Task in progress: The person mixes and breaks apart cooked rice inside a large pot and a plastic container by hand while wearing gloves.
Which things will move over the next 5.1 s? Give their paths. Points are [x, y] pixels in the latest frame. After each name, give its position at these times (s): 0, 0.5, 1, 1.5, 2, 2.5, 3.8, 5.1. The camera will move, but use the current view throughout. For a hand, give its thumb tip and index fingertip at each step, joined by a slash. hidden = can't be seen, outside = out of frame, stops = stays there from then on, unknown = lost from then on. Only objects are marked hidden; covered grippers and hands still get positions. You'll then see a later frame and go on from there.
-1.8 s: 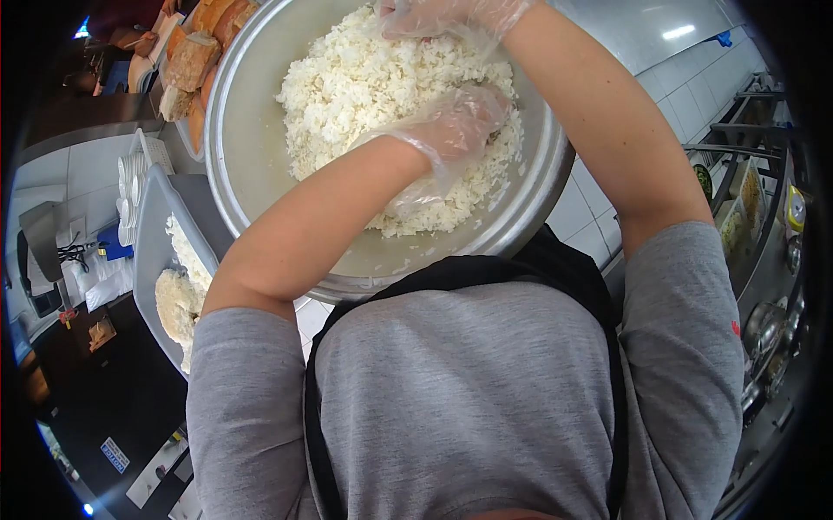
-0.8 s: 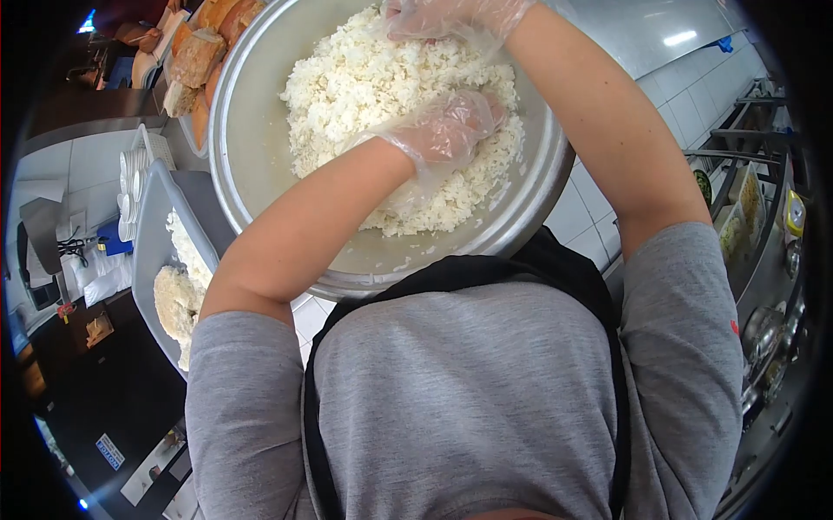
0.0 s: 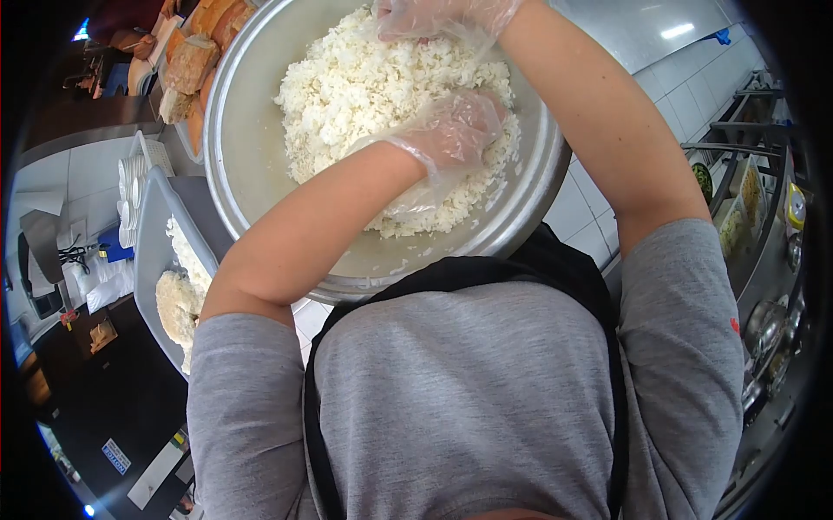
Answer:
left hand: [473, 162]/[493, 109] [479, 136]/[498, 105] [484, 135]/[505, 96] [462, 162]/[481, 124] [465, 161]/[488, 121] [470, 154]/[490, 119] [489, 98]/[492, 85] [489, 130]/[486, 105]

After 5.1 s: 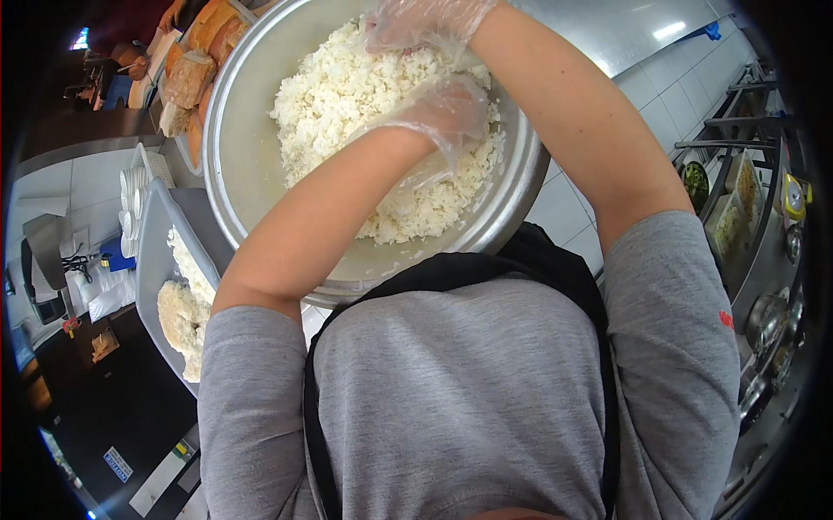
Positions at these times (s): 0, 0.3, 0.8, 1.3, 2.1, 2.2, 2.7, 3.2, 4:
loose cooked white rice: [381, 130] [383, 127] [370, 138] [351, 157] [317, 134] stops
left hand: [475, 137]/[472, 113] [436, 197]/[448, 181] [389, 147]/[379, 140] [375, 207]/[346, 156] [196, 352]/[180, 337] [199, 360]/[178, 346] [200, 379]/[186, 363] [166, 360]/[156, 350] [142, 327]/[144, 319]
right hand: [384, 38]/[389, 32] [382, 52]/[386, 42] [396, 75]/[375, 80] [366, 108]/[325, 100] [375, 114]/[358, 85] [361, 112]/[338, 82] [197, 344]/[197, 322] [143, 285]/[151, 254] [154, 256]/[176, 228]

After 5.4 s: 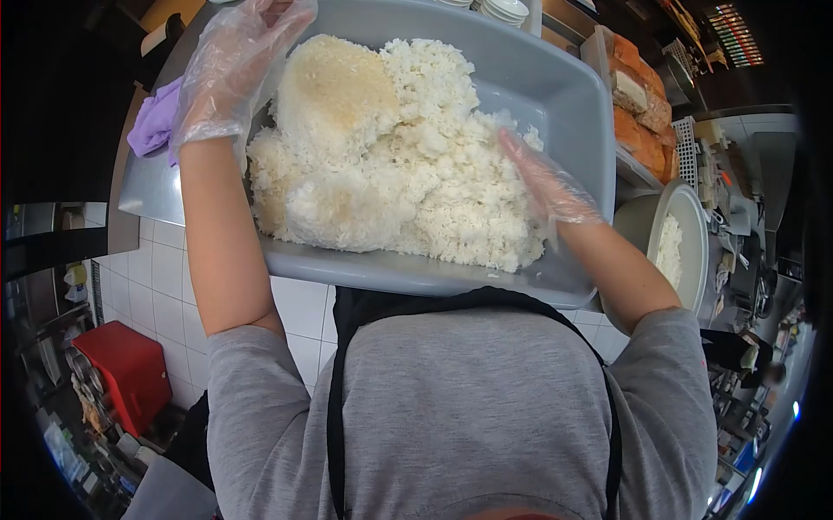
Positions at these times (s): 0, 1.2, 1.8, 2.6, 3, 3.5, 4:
left hand: [315, 4]/[296, 1] [304, 28]/[293, 15] [318, 19]/[303, 23] [307, 46]/[295, 32] [313, 48]/[301, 34] [314, 48]/[299, 37] [309, 51]/[296, 39]
right hand: [500, 130]/[506, 144] [496, 208]/[509, 205] [409, 266]/[396, 185] [495, 228]/[502, 223] [468, 247]/[482, 214] [438, 204]/[401, 162] [409, 180]/[394, 140]

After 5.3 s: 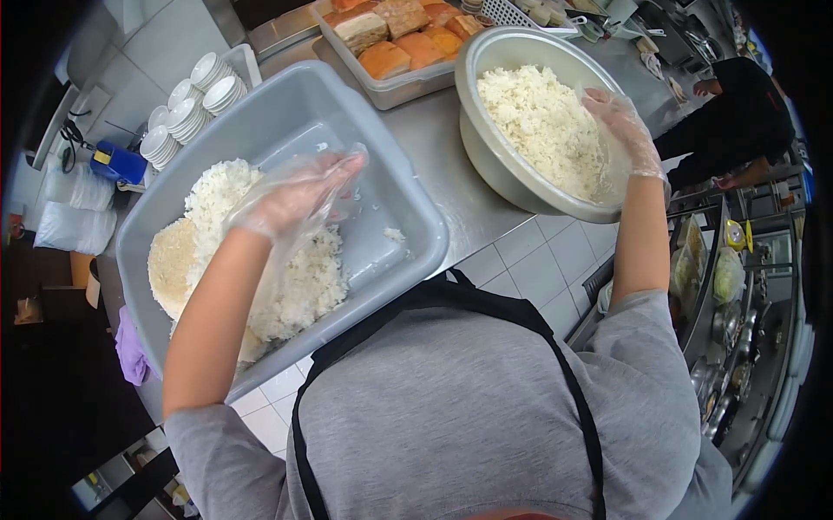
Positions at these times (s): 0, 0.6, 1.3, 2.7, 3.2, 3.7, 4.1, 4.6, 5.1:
large metal pot: [549, 125] [539, 131] [529, 140] stops
gray plastic tub: [280, 227] [279, 228] [308, 219] stops
loose cooked white rice: [541, 130] [541, 130] [541, 130] [528, 138] [558, 119] [565, 122] [565, 122] [532, 144] [527, 144]
left hand: [363, 159]/[350, 163] [456, 221]/[442, 241] [498, 221]/[437, 198] [519, 47]/[501, 66] [557, 22]/outside [305, 16]/[325, 45] [364, 62]/[337, 41] [525, 86]/[483, 84] [518, 102]/[483, 118]
right hand: [583, 100]/[585, 94] [566, 84]/[566, 77] [515, 88]/[514, 69] [552, 66]/[532, 74] [578, 20]/[547, 23] [383, 40]/[360, 44] [489, 14]/[434, 58] [546, 120]/[549, 123] [514, 95]/[497, 111]

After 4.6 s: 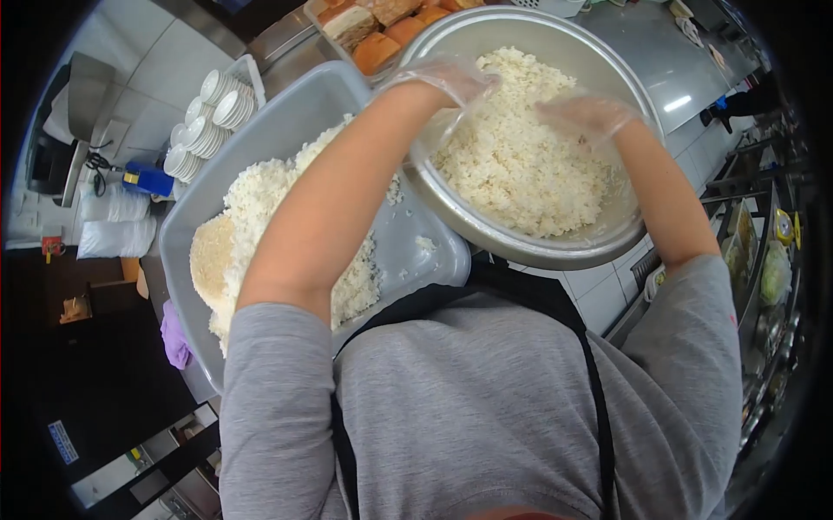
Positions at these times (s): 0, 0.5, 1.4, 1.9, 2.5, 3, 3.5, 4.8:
loose cooked white rice: [521, 146] [518, 143] [497, 160] [497, 160] [513, 150] [513, 148] [498, 151] [501, 147]
left hand: [504, 82]/[465, 82] [504, 99]/[475, 115] [347, 34]/[346, 8] [353, 187]/[342, 165] [424, 146]/[423, 97] [422, 142]/[423, 99] [362, 152]/[332, 111] [305, 167]/[328, 165]
right hand: [536, 117]/[551, 116] [489, 95]/[488, 107] [378, 52]/[369, 62] [339, 181]/[365, 167] [470, 97]/[478, 69] [497, 233]/[462, 176] [455, 144]/[441, 110] [453, 104]/[465, 80]

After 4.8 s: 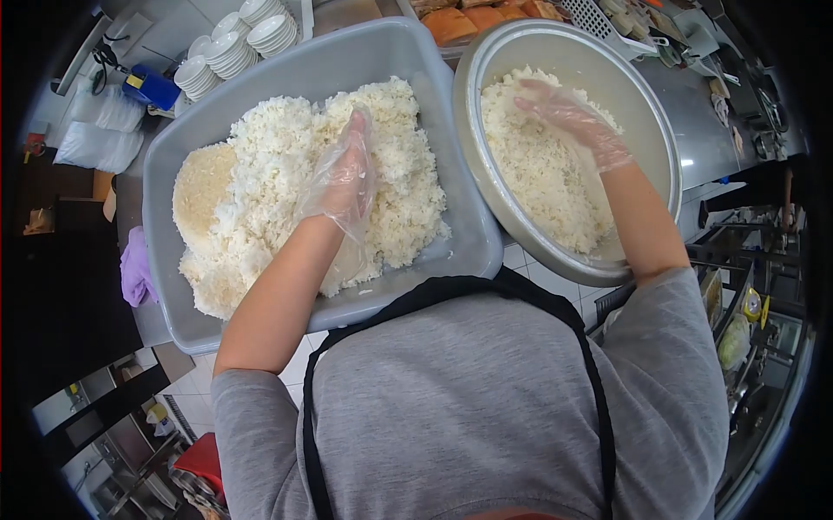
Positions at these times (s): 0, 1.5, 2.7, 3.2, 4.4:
left hand: [357, 111]/[367, 119] [314, 108]/[354, 107] [345, 105]/[367, 111] [342, 109]/[375, 112] [353, 112]/[382, 118]
right hand: [515, 103]/[526, 85] [373, 164]/[356, 105] [497, 169]/[492, 151] [518, 126]/[519, 107] [569, 98]/[574, 92]

